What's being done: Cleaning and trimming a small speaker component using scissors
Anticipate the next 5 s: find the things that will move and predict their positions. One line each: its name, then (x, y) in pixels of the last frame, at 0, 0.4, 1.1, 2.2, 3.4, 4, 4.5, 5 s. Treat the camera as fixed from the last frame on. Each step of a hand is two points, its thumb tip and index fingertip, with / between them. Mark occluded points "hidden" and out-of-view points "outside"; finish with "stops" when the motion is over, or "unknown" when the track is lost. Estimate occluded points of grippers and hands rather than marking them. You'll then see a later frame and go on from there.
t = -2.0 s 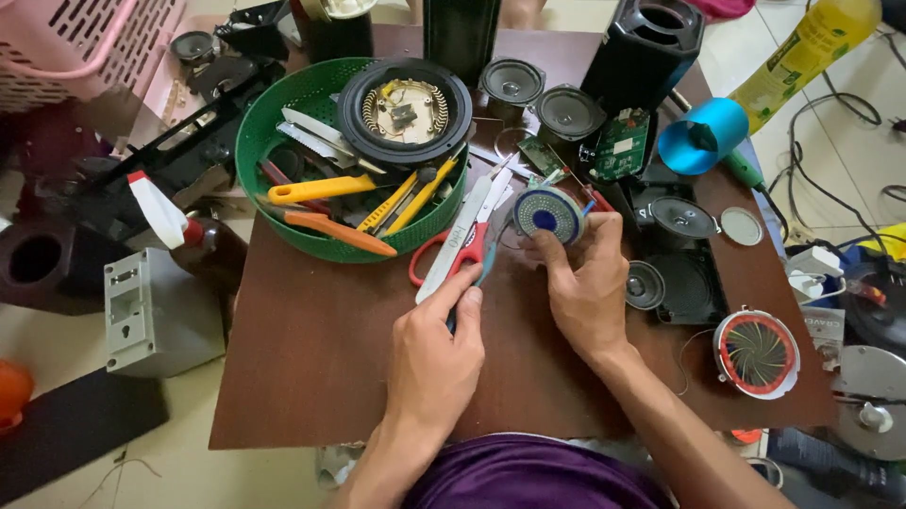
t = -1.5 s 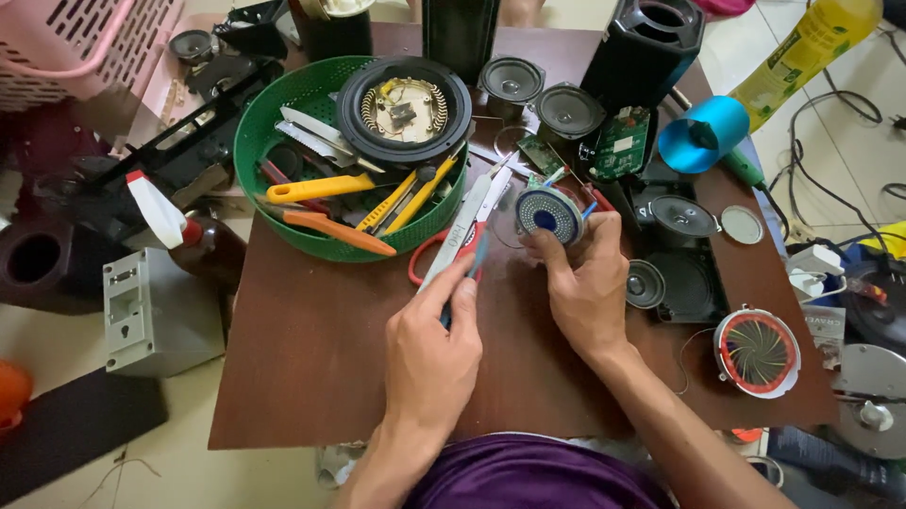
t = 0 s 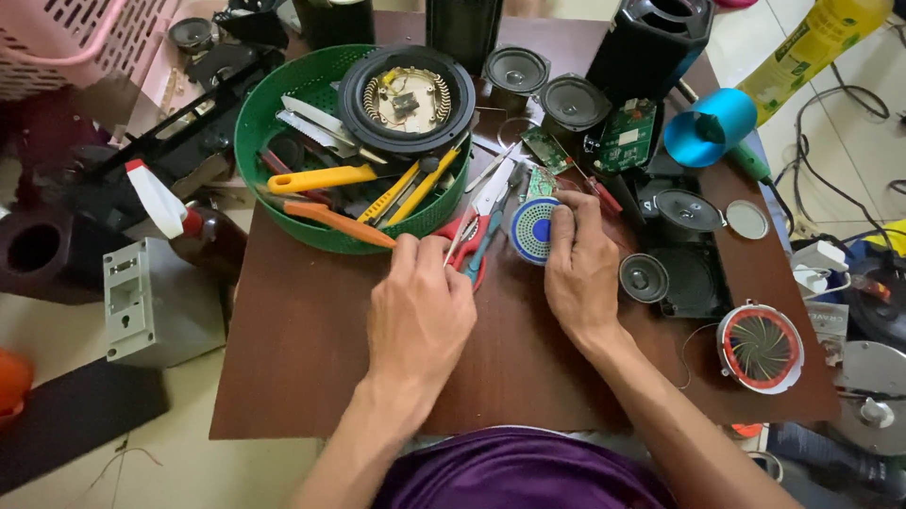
small round blue speaker: (539, 230) (536, 232) (533, 233) (532, 237) (535, 232) (526, 238) (523, 249) (526, 247)
flat grey metal file: (459, 238) (495, 238) (506, 224) (503, 226) (506, 238) (470, 241) (482, 245) (496, 246)
left hand: (449, 276)/(450, 249) (473, 303)/(491, 262) (505, 285)/(508, 249) (502, 293)/(498, 251) (510, 312)/(504, 267) (465, 299)/(454, 247) (469, 303)/(473, 263) (488, 315)/(496, 273)
right hand: (558, 209)/(550, 192) (549, 210)/(548, 199) (547, 210)/(542, 206) (545, 216)/(546, 215) (553, 212)/(552, 211) (537, 221)/(532, 193) (493, 260)/(529, 207) (508, 266)/(527, 209)

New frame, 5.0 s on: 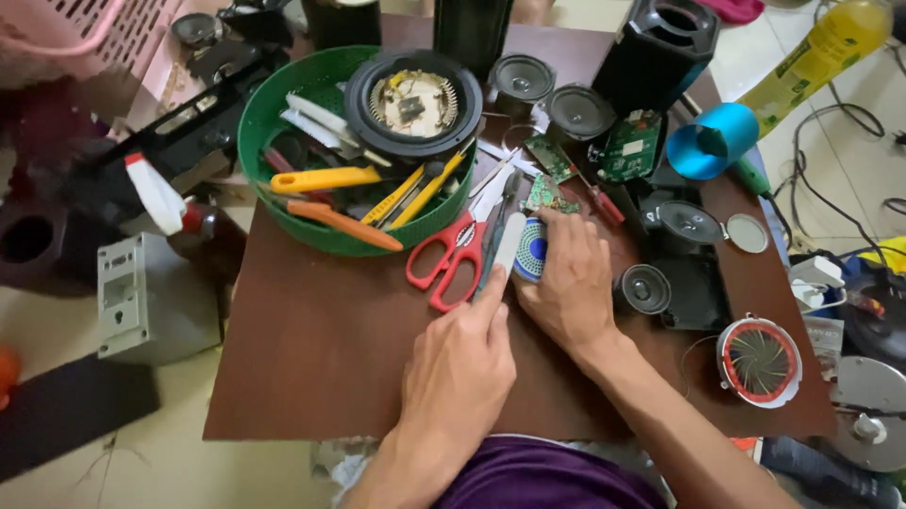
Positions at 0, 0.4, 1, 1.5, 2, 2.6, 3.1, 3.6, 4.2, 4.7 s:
flat grey metal file: (507, 247) (506, 241) (514, 244) (496, 236) (508, 216) (480, 260) (492, 233) (503, 240) (508, 255) (516, 215)
left hand: (498, 316)/(505, 274) (499, 306)/(505, 267) (507, 321)/(509, 276) (478, 273)/(486, 280) (495, 253)/(496, 226) (460, 305)/(464, 274) (482, 282)/(488, 239) (492, 289)/(503, 252) (498, 317)/(504, 276) (501, 255)/(513, 227)
right hand: (516, 268)/(537, 211) (509, 265)/(535, 214) (519, 262)/(542, 209) (506, 261)/(536, 209) (510, 257)/(537, 210) (523, 259)/(550, 203) (497, 270)/(535, 205) (507, 270)/(546, 217) (516, 256)/(559, 215) (501, 263)/(539, 219)

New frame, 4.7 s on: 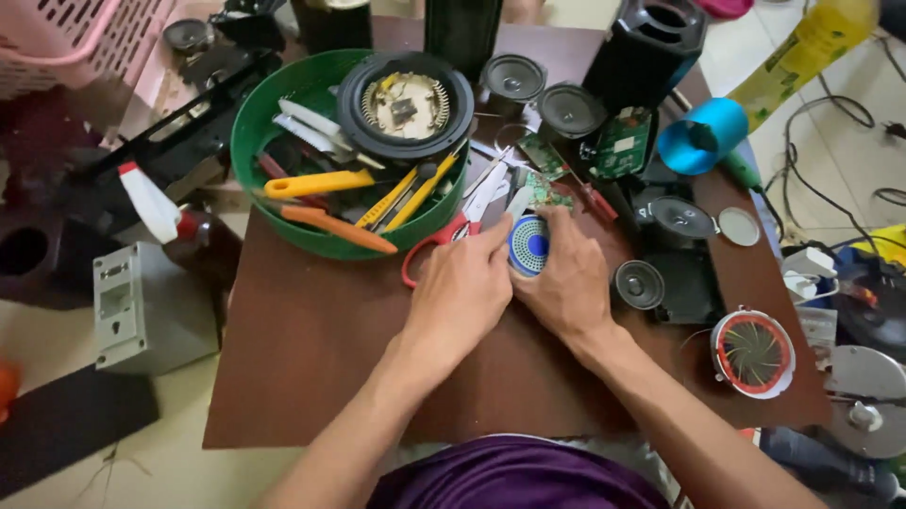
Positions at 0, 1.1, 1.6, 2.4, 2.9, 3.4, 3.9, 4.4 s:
flat grey metal file: (515, 209) (504, 220) (510, 211) (491, 227) (496, 237) (504, 204) (464, 223) (487, 221)
left hand: (500, 249)/(512, 221) (489, 268)/(500, 237) (498, 251)/(508, 222) (478, 275)/(486, 242) (490, 293)/(498, 262) (491, 247)/(499, 221) (453, 273)/(462, 234) (480, 265)/(492, 236)
right hand: (500, 258)/(539, 214) (504, 269)/(540, 213) (501, 260)/(538, 216) (496, 267)/(532, 204) (506, 259)/(541, 200) (505, 266)/(535, 207) (504, 266)/(535, 196) (495, 260)/(536, 199)

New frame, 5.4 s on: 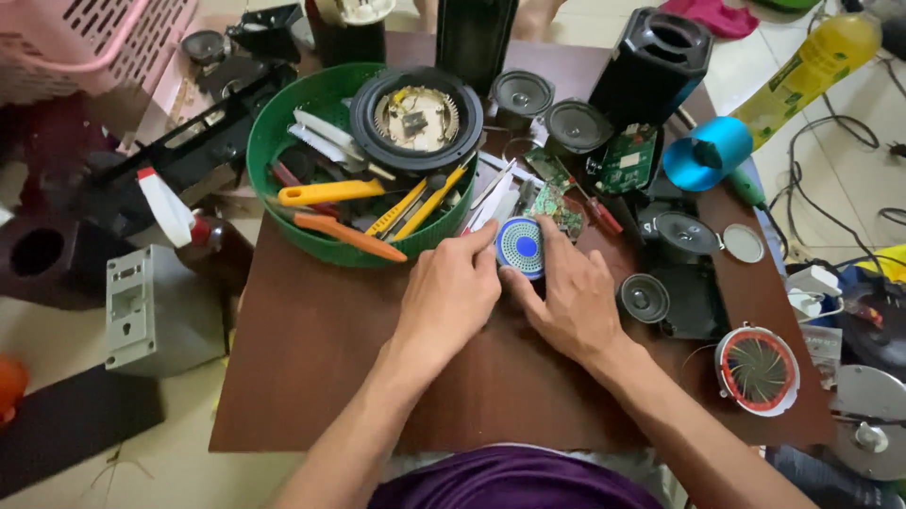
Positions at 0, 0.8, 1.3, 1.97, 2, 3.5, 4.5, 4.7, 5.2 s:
flat grey metal file: (504, 211) (463, 229) (487, 235) (495, 218) (496, 220) (493, 225) (493, 214) (477, 237) (492, 234)
red-handled scissors: (462, 249) (462, 249) (462, 249) (462, 249) (462, 249) (434, 298) (411, 341) stops
left hand: (485, 251)/(497, 226) (444, 274)/(459, 241) (479, 278)/(487, 249) (489, 273)/(493, 241) (490, 268)/(494, 236) (492, 276)/(494, 245) (488, 257)/(490, 230) (473, 285)/(474, 250) (490, 292)/(492, 257)

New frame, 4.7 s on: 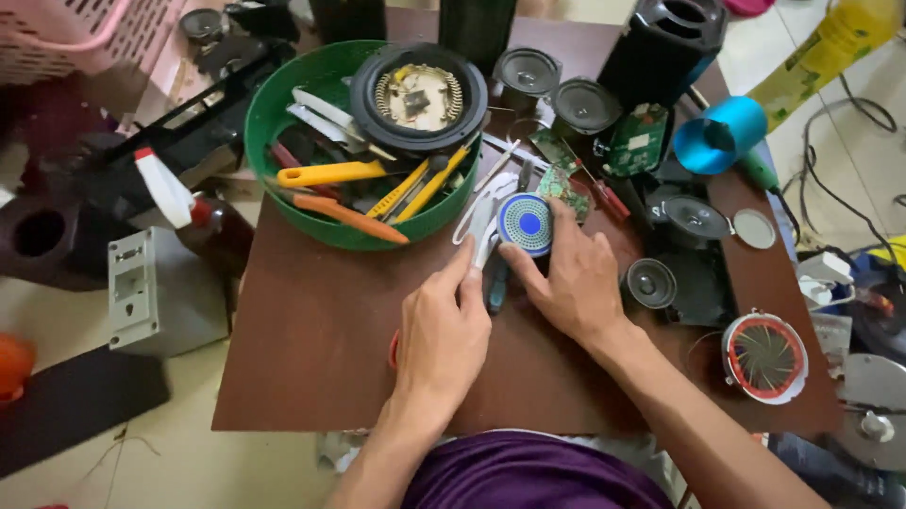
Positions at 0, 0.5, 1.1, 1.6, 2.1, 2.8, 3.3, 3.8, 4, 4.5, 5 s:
flat grey metal file: (477, 226) (492, 223) (493, 221) (502, 221) (484, 235) (491, 225) (494, 200) (504, 232) (477, 222) (491, 222) (488, 229)
left hand: (473, 275)/(474, 239) (490, 281)/(492, 247) (491, 275)/(494, 242) (494, 278)/(502, 244) (478, 267)/(459, 229) (492, 278)/(492, 242) (495, 233)/(494, 212) (500, 277)/(502, 246) (488, 247)/(479, 208) (486, 264)/(488, 232) (490, 275)/(490, 251)
right hand: (505, 251)/(550, 195) (505, 249)/(551, 198) (501, 256)/(548, 202) (508, 256)/(553, 201) (502, 255)/(549, 201) (502, 253)/(545, 199) (504, 255)/(548, 202) (510, 256)/(547, 202) (493, 263)/(554, 189) (503, 253)/(527, 185) (506, 248)/(527, 188)

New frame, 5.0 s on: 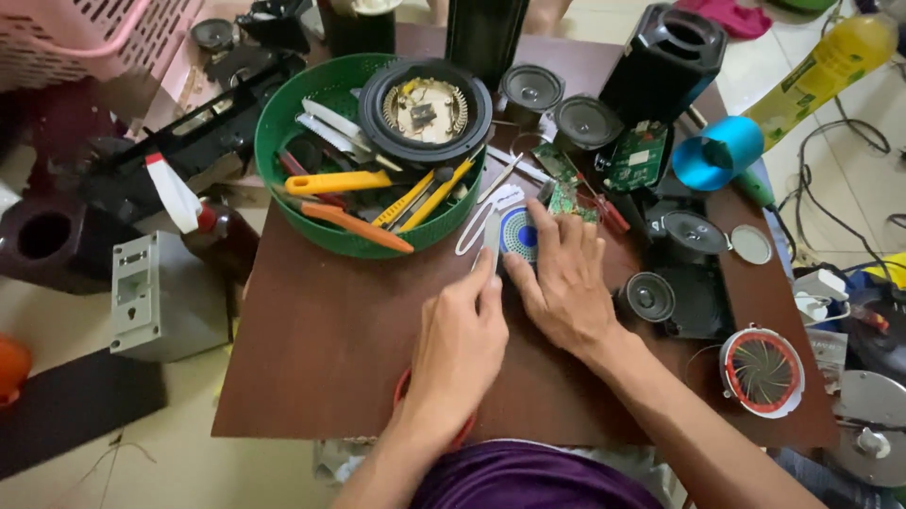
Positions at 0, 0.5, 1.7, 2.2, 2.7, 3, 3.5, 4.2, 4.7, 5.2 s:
flat grey metal file: (491, 238) (492, 229) (467, 248) (505, 210) (478, 204) (497, 212) (501, 222) (494, 223) (499, 214) (501, 212)
red-handled scissors: (456, 420) (456, 420) (456, 420) (456, 420) (439, 377) (392, 301) stops
small green circuit board: (572, 204) (572, 205) (573, 207) (582, 211) (585, 209) (598, 218) (602, 217) (603, 220) (602, 224) (593, 223)
left hand: (493, 284)/(493, 259) (490, 274)/(492, 247) (456, 297)/(459, 264) (496, 242)/(504, 219) (468, 238)/(471, 212) (489, 251)/(494, 225) (496, 261)/(499, 234) (490, 264)/(494, 238) (495, 252)/(501, 228) (494, 253)/(498, 227)

